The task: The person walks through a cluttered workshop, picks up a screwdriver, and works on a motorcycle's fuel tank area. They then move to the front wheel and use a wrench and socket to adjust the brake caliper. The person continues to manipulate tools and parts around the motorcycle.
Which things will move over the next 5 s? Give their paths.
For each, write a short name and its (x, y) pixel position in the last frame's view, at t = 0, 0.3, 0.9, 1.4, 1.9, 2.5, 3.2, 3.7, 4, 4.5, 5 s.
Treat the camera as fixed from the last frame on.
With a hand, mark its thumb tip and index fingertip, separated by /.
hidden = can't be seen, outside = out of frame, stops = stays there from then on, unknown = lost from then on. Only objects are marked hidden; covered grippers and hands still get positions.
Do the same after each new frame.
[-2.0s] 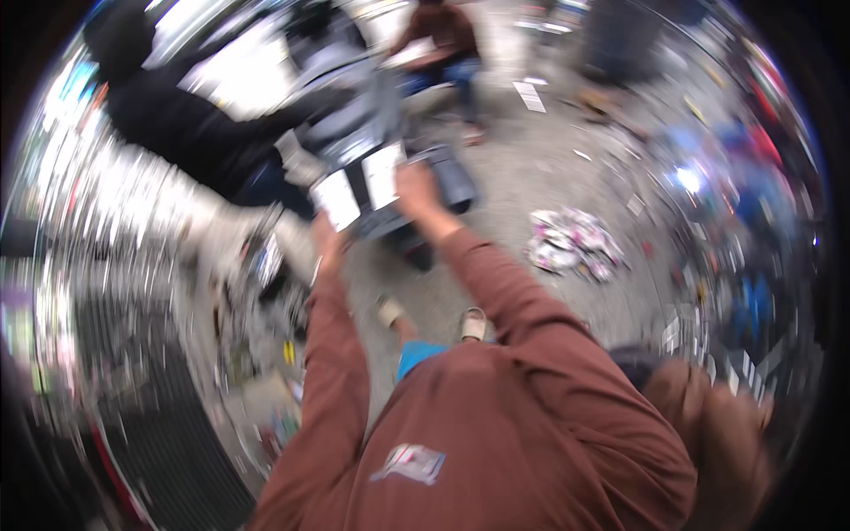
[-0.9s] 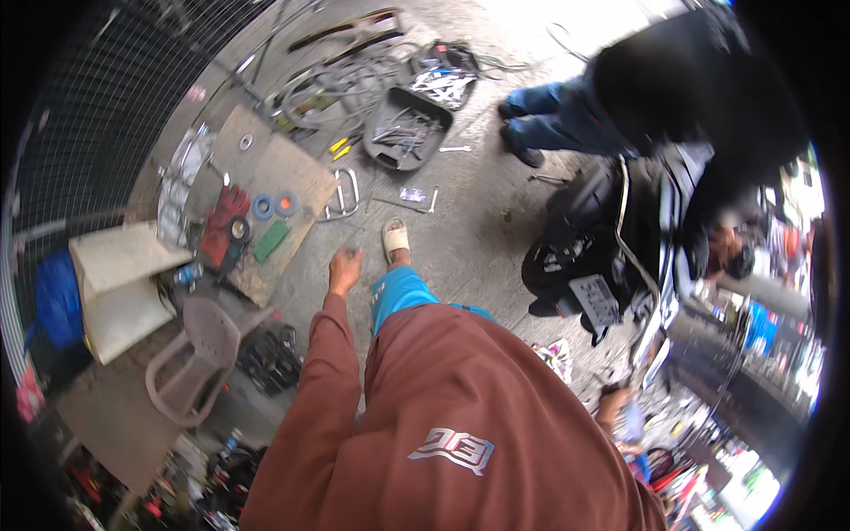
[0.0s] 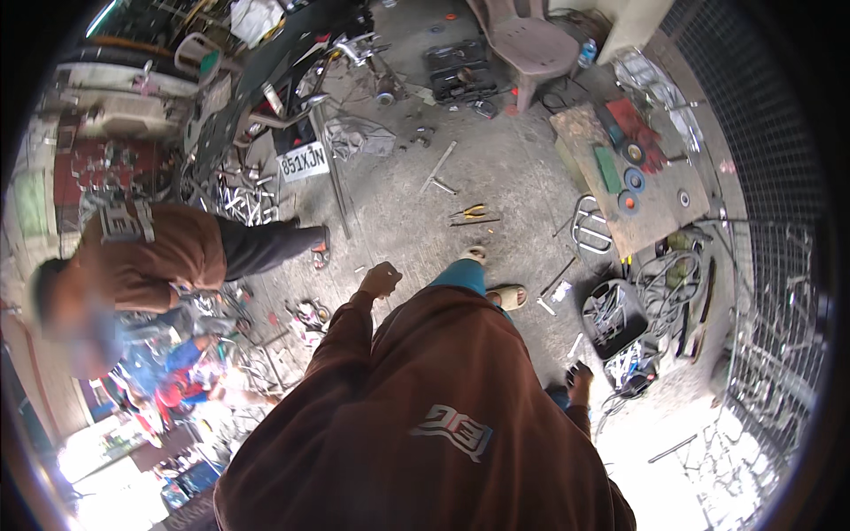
small dark metal socket: hidden hidden hidden hidden hidden hidden hidden (392, 178) (427, 174) (583, 184) (586, 213)
left hand: (401, 273)/(395, 276) (384, 277)/(381, 281) (328, 298)/(329, 298) (335, 298)/(340, 301) (307, 260)/(308, 261) (298, 244)/(299, 244) (308, 206)/(310, 206) (397, 186)/(397, 184) (432, 184)/(430, 181) (581, 194)/(579, 192) (587, 224)/(583, 218)
right hand: (579, 360)/(577, 358) (553, 290)/(551, 291) (484, 237)/(489, 237) (477, 184)/(479, 181) (418, 196)/(425, 199) (390, 244)/(391, 239) (413, 294)/(418, 297) (471, 349)/(474, 349) (461, 362)/(464, 365) (487, 374)/(485, 377) (538, 388)/(533, 389)

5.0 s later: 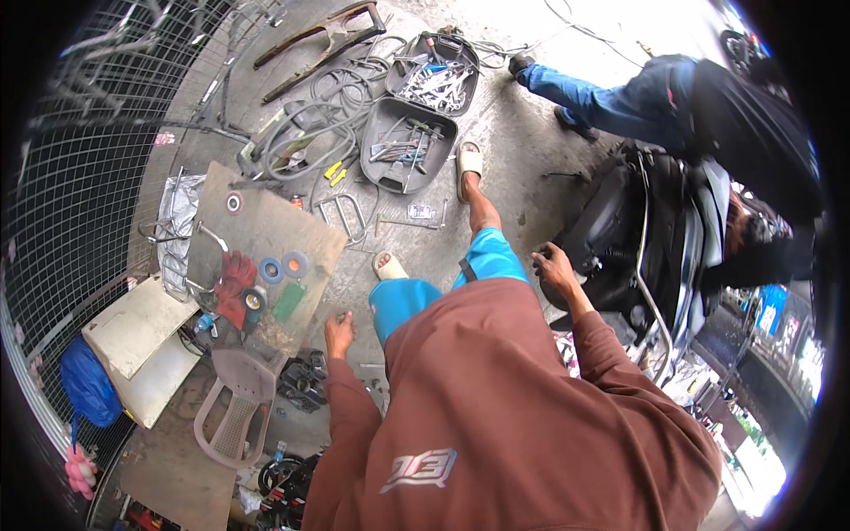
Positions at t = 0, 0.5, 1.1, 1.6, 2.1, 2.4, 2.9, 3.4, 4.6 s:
small dark metal socket: (341, 317) (446, 261) (454, 257) (425, 266) (460, 268) (412, 280) (353, 363) hidden hidden
left hand: (349, 311)/(348, 313) (454, 259)/(452, 262) (461, 253)/(458, 257) (432, 259)/(430, 265) (464, 261)/(463, 265) (416, 272)/(415, 274) (356, 358)/(355, 360) (423, 386)/(424, 386) (305, 406)/(309, 407)
right hand: (533, 256)/(536, 255) (443, 141)/(449, 136) (443, 98)/(436, 92) (447, 70)/(441, 68) (448, 107)/(451, 94) (462, 211)/(460, 205) (426, 242)/(420, 233) (445, 250)/(441, 244) (385, 391)/(389, 380)

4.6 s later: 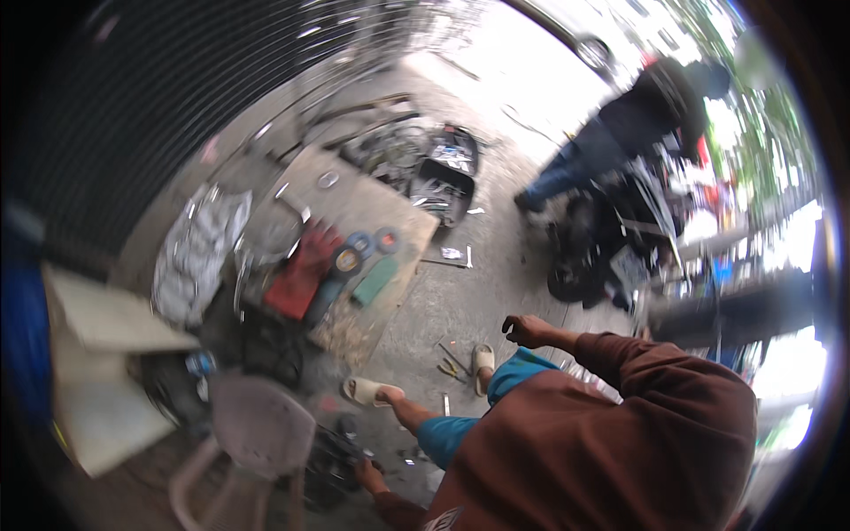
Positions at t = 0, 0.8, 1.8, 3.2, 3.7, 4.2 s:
small dark metal socket: hidden (515, 239) (627, 321) (678, 289) (674, 271) (693, 279)
left hand: (365, 456)/(370, 457) (522, 249)/(515, 249) (628, 330)/(622, 327) (679, 294)/(676, 291) (676, 276)/(672, 276) (694, 284)/(691, 283)
right hand: (510, 339)/(507, 332) (560, 423)/(556, 422) (572, 437)/(566, 440) (649, 374)/(645, 376) (663, 343)/(662, 345) (674, 338)/(672, 342)

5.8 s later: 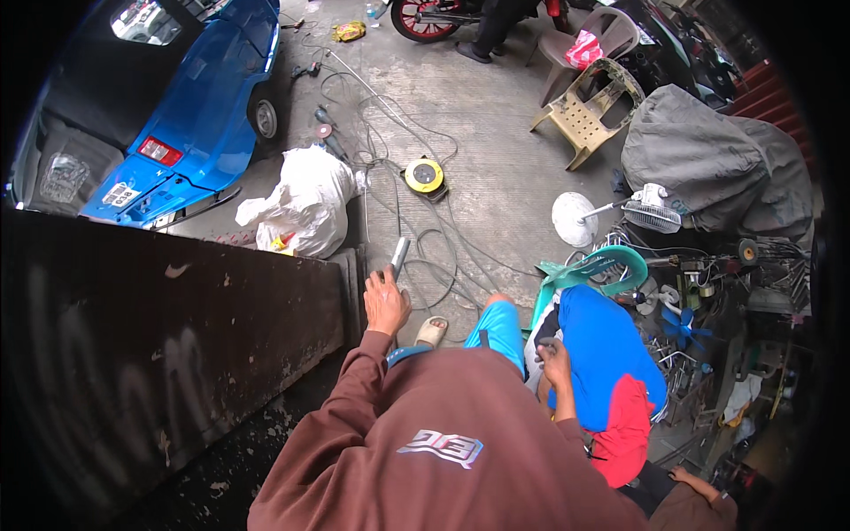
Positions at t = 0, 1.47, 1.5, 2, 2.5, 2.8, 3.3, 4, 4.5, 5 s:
blue three-way Y wrench: hidden hidden hidden outside outside outside outside outside outside (461, 26)
small dark metal socket: hidden (381, 48) (379, 37) (352, 31) outside outside outside outside outside hidden
left hand: (403, 292)/(387, 266) (395, 51)/(386, 55) (390, 38)/(382, 41) (360, 28)/(354, 35) outside outside (315, 1)/(311, 7) outside outside (475, 30)/(476, 34)
right hand: (539, 348)/(541, 342) (533, 90)/(535, 92) (533, 87)/(535, 90) (464, 24)/(468, 27) outside outside outside outside outside (468, 31)/(468, 35)

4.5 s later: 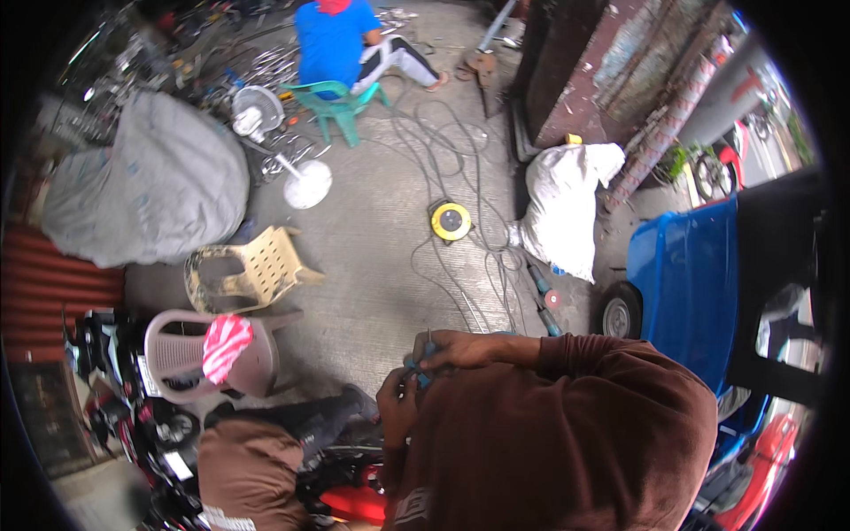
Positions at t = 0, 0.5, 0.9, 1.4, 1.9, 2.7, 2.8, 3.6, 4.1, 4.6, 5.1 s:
blue three-way Y wrench: (428, 350) (412, 165) (422, 76) (461, 35) (479, 64) (613, 161) (615, 168) (706, 169) (710, 199) (712, 217) (697, 208)
small dark metal socket: (401, 389) hidden hidden hidden hidden (640, 53) (651, 56) (699, 129) hidden hidden hidden
left hand: (413, 377)/(412, 369) (392, 182)/(390, 187) (398, 87)/(389, 95) (442, 37)/(428, 43) (484, 53)/(474, 57) (639, 60)/(639, 56) (650, 62)/(651, 58) (694, 131)/(697, 129) (680, 127)/(679, 127) (674, 121)/(671, 121) (670, 122)/(665, 118)
right hand: (421, 367)/(420, 364) (402, 177)/(402, 181) (409, 86)/(412, 91) (446, 39)/(449, 44) (472, 65)/(477, 73) (604, 158)/(606, 171) (606, 166)/(609, 178) (698, 168)/(700, 171) (703, 195)/(704, 199) (707, 217)/(706, 218) (692, 209)/(692, 210)

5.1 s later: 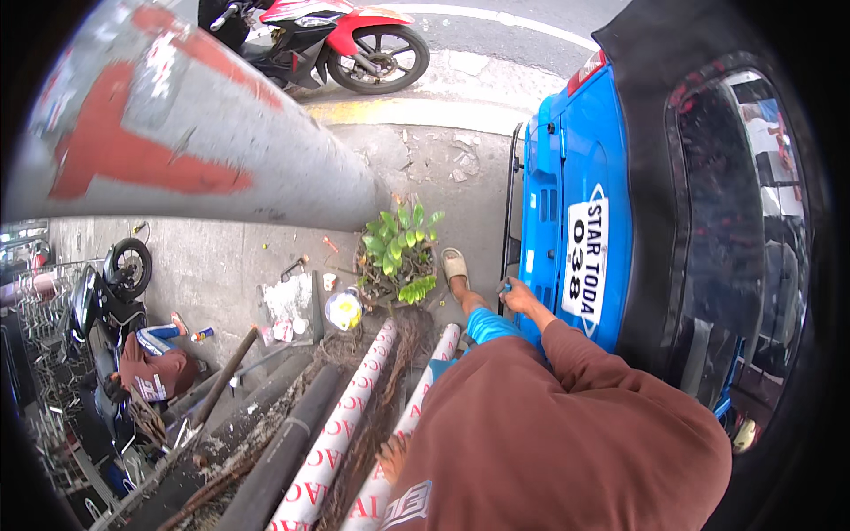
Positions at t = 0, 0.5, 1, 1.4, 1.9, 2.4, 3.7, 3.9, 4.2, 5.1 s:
blue three-way Y wrench: (506, 287) (514, 226) (512, 150) (492, 35) outside outside (187, 27) (173, 44) (171, 56) (170, 60)
small dark metal socket: hidden hidden hidden hidden (387, 24) outside outside outside (222, 8) (171, 45)
left hand: (410, 435)/(397, 428) (390, 341)/(379, 336) (398, 203)/(390, 202) (397, 102)/(390, 106) (396, 19)/(388, 27) outside outside outside (219, 9)/(218, 13) (171, 42)/(170, 48)
right hand: (503, 290)/(503, 286) (511, 229)/(511, 221) (507, 153)/(509, 147) (487, 37)/(496, 36) outside outside (189, 27)/(187, 28) (174, 44)/(171, 46) (172, 57)/(168, 58) (172, 58)/(170, 61)

